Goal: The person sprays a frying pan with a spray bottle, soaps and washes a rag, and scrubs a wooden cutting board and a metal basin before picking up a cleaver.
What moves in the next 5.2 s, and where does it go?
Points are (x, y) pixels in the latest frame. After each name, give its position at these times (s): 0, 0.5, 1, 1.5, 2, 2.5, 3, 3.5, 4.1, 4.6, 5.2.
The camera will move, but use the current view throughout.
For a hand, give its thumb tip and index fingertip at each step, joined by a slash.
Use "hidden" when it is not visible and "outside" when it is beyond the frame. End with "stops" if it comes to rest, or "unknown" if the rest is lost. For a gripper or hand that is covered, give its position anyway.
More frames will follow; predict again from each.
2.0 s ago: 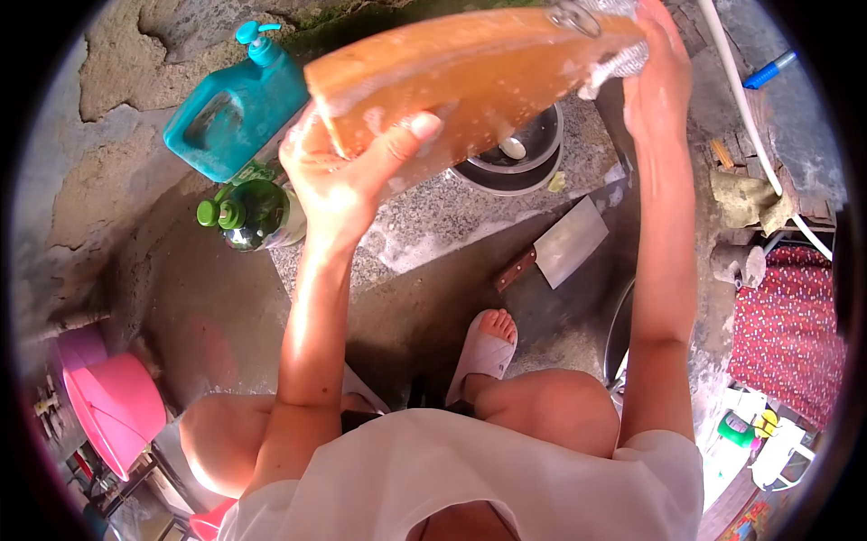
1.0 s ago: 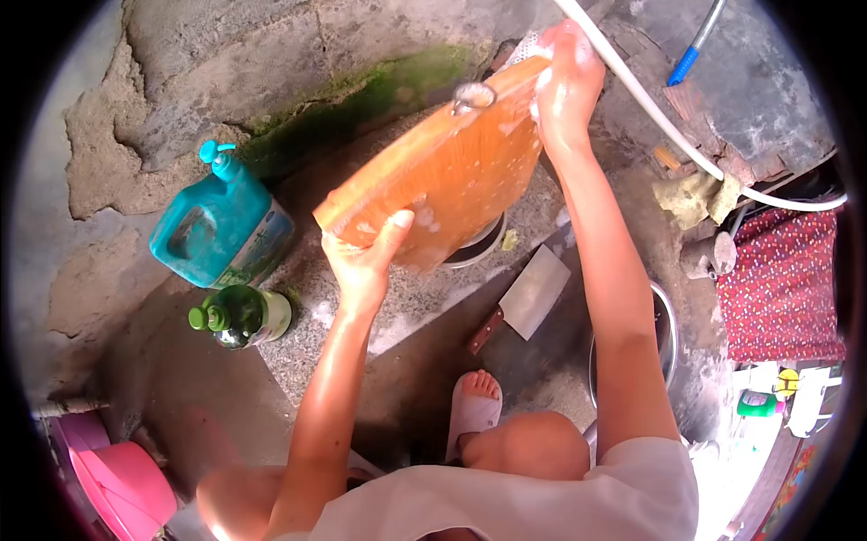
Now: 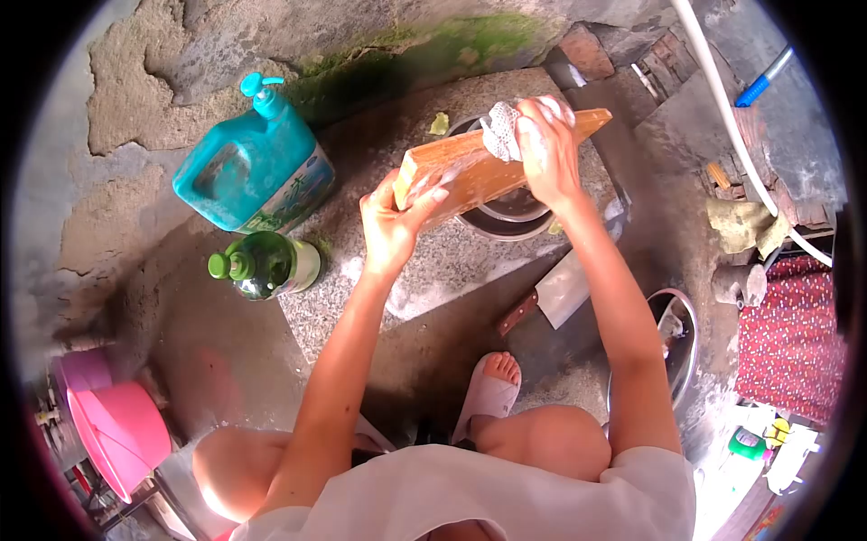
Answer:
wooden cutting board: (488, 169) (494, 177) (496, 172) (534, 149) (532, 155) (504, 157) (494, 135) (457, 162) (528, 189) (520, 196) (476, 158)
white soapy rag: (507, 130) (477, 119) (562, 123) (446, 148) (493, 124) (580, 94) (606, 89) (600, 161) (446, 141) (441, 175) (506, 208)
left hand: (442, 196)/(431, 178) (451, 200)/(436, 175) (455, 199)/(449, 180) (446, 194)/(447, 180) (459, 187)/(451, 168) (468, 188)/(460, 169) (375, 169)/(358, 144) (322, 169)/(363, 144) (443, 221)/(446, 177) (445, 230)/(444, 185) (399, 207)/(403, 180)
right hand: (517, 122)/(516, 118) (509, 104)/(500, 86) (560, 113)/(564, 108) (446, 151)/(457, 135) (474, 125)/(494, 114) (577, 90)/(578, 89) (616, 81)/(599, 76) (617, 149)/(602, 147) (418, 167)/(424, 148) (428, 190)/(414, 156) (499, 229)/(487, 196)

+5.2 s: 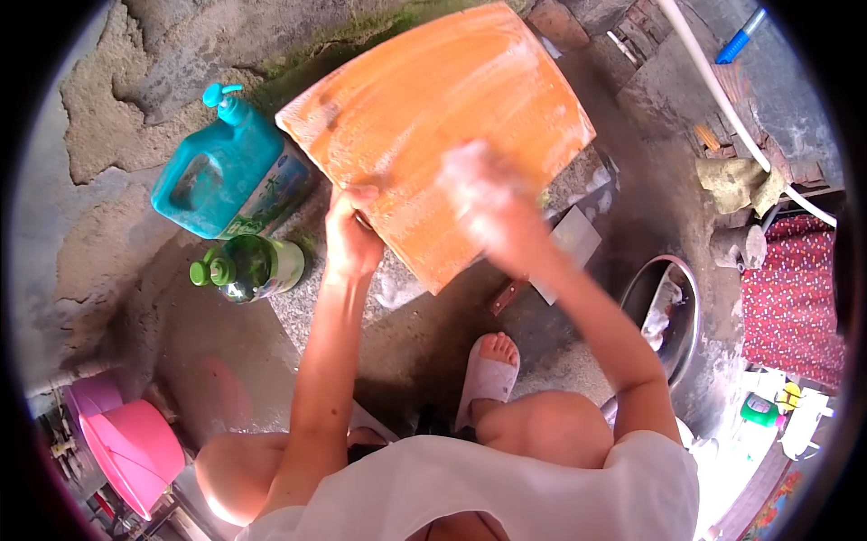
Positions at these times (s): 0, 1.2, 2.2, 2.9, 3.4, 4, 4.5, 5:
wooden cutting board: (436, 135) (443, 128) (474, 162) (508, 168) (493, 187) (474, 172) (460, 156) (450, 139)
white soapy rag: (471, 183) (576, 93) (607, 112) (419, 84) (432, 53) (570, 64) (392, 179) (383, 213)
left hand: (361, 194)/(366, 166) (343, 194)/(361, 154) (376, 213)/(401, 181) (440, 231)/(445, 214) (440, 241)/(445, 228) (415, 253)/(416, 213) (382, 223)/(396, 183) (312, 171)/(381, 151)
right hand: (466, 205)/(449, 172) (559, 92)/(560, 63) (602, 89)/(593, 75) (410, 113)/(392, 71) (398, 75)/(398, 33) (556, 61)/(563, 41) (405, 261)/(377, 197) (399, 298)/(365, 256)

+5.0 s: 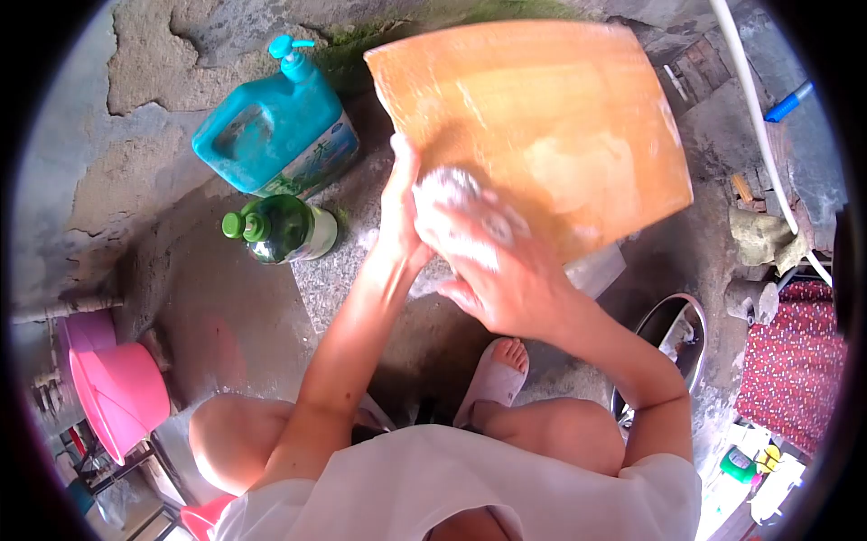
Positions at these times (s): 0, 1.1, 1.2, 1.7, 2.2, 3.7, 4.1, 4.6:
wooden cutting board: (528, 142) (517, 113) (518, 110) (534, 117) (530, 108) (549, 145) (529, 137) (509, 128)
white soapy rag: (452, 200) (565, 198) (632, 152) (683, 136) (685, 139) (502, 136) (497, 184) (548, 167)
left hand: (385, 142)/(456, 138) (426, 169)/(431, 129) (425, 173)/(431, 133) (431, 182)/(445, 139) (415, 175)/(435, 128) (452, 163)/(465, 150) (423, 158)/(450, 142) (403, 143)/(433, 126)
right hand: (451, 287)/(429, 239) (547, 251)/(552, 197) (604, 194)/(616, 147) (655, 156)/(674, 119) (662, 169)/(678, 123) (466, 215)/(466, 136) (440, 242)/(452, 168) (518, 220)/(520, 169)

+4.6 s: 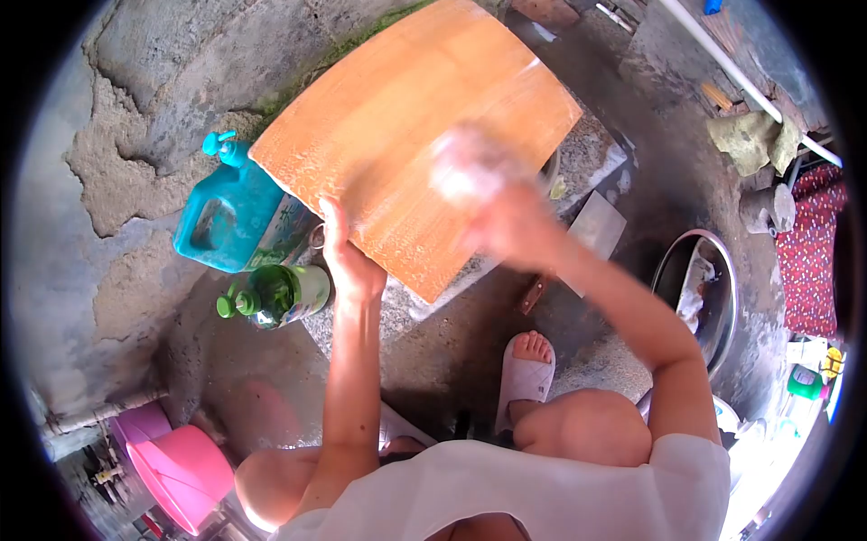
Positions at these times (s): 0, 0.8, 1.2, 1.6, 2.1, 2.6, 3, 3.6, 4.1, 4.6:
wooden cutting board: (413, 142) (401, 138) (447, 154) (460, 164) (430, 144) (447, 143) (400, 134) (364, 111) (427, 131) (447, 149)
white soapy rag: (467, 162) (455, 211) (403, 149) (452, 54) (466, 64) (413, 55) (568, 100) hidden hidden (443, 55)
left hand: (314, 201)/(348, 168) (305, 193)/(335, 162) (347, 184)/(380, 156) (357, 194)/(395, 161) (313, 196)/(346, 155) (319, 201)/(355, 161) (265, 194)/(301, 163) (286, 242)/(260, 180) (364, 212)/(338, 175) (380, 189)/(362, 164)
right hand: (455, 226)/(441, 175) (445, 281)/(431, 215) (378, 218)/(370, 157) (418, 89)/(419, 46) (417, 108)/(422, 54) (364, 103)/(364, 58) (547, 126)/(526, 110) (618, 30)/outside (437, 38)/outside (423, 84)/(416, 50)

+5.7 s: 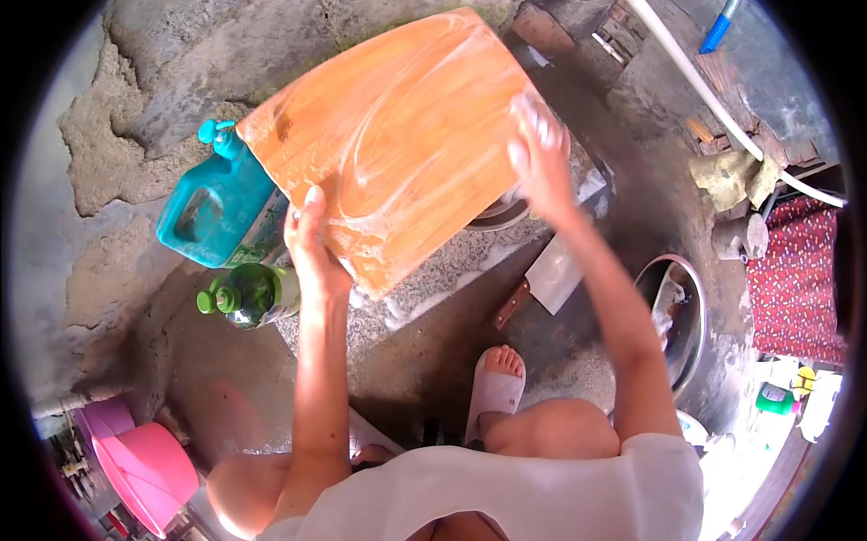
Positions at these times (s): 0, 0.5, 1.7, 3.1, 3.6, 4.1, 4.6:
wooden cutting board: (400, 146) (406, 160) (321, 149) (336, 105) (350, 119) (347, 128) (442, 142)
white soapy rag: (534, 124) (570, 163) (485, 191) hidden hidden hidden hidden
cleaver with wooden handle: (550, 277) (550, 277) (557, 269) (495, 172) (495, 186) (513, 165) (530, 189)
left hand: (315, 191)/(316, 168) (306, 197)/(310, 174) (256, 181)/(260, 151) (237, 206)/(246, 173) (253, 198)/(253, 170) (247, 204)/(255, 173) (321, 187)/(332, 156)
right hand: (509, 145)/(520, 103) (571, 108)/(560, 99) (506, 305)/(523, 317) (493, 244)/(514, 214) (492, 251)/(513, 213) (516, 232)/(527, 202) (507, 236)/(519, 210)

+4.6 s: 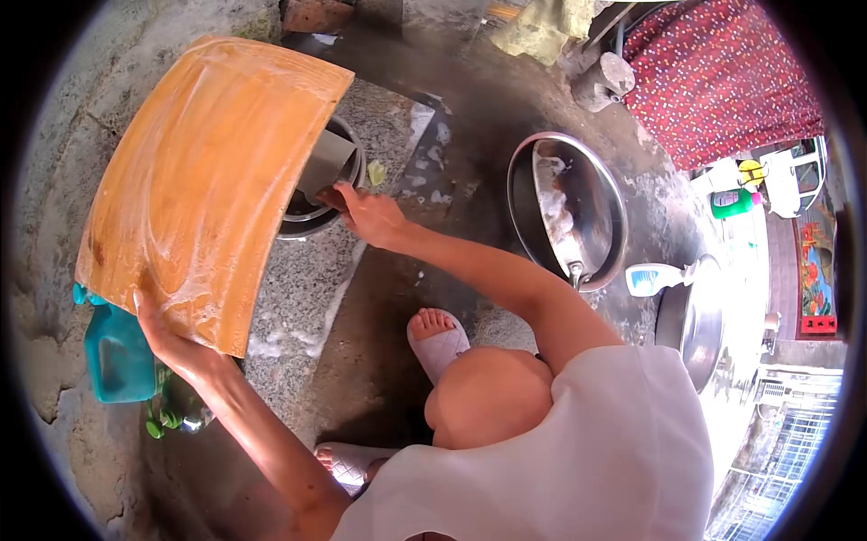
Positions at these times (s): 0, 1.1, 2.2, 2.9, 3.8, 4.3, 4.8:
wooden cutting board: (210, 189) (197, 197) (145, 224) (187, 185) (327, 132) (342, 170) (335, 160)
cleaver with wooden handle: (322, 168) (320, 169) (297, 178) (382, 246) (382, 246) (382, 246) hidden
dark frying pan: (569, 210) (569, 210) (569, 210) (562, 212) (716, 296) (616, 427) (616, 422)
left hand: (140, 293)/(146, 259) (138, 295)/(139, 264) (107, 322)/(108, 292) (129, 281)/(135, 252) (229, 189)/(238, 160) (242, 201)/(247, 177) (248, 208)/(253, 181)
right hand: (348, 217)/(344, 188) (338, 222)/(335, 184) (364, 244)/(357, 199) (534, 281)/(550, 261) (654, 435)/(660, 437) (596, 454)/(596, 460) (567, 433)/(564, 438)

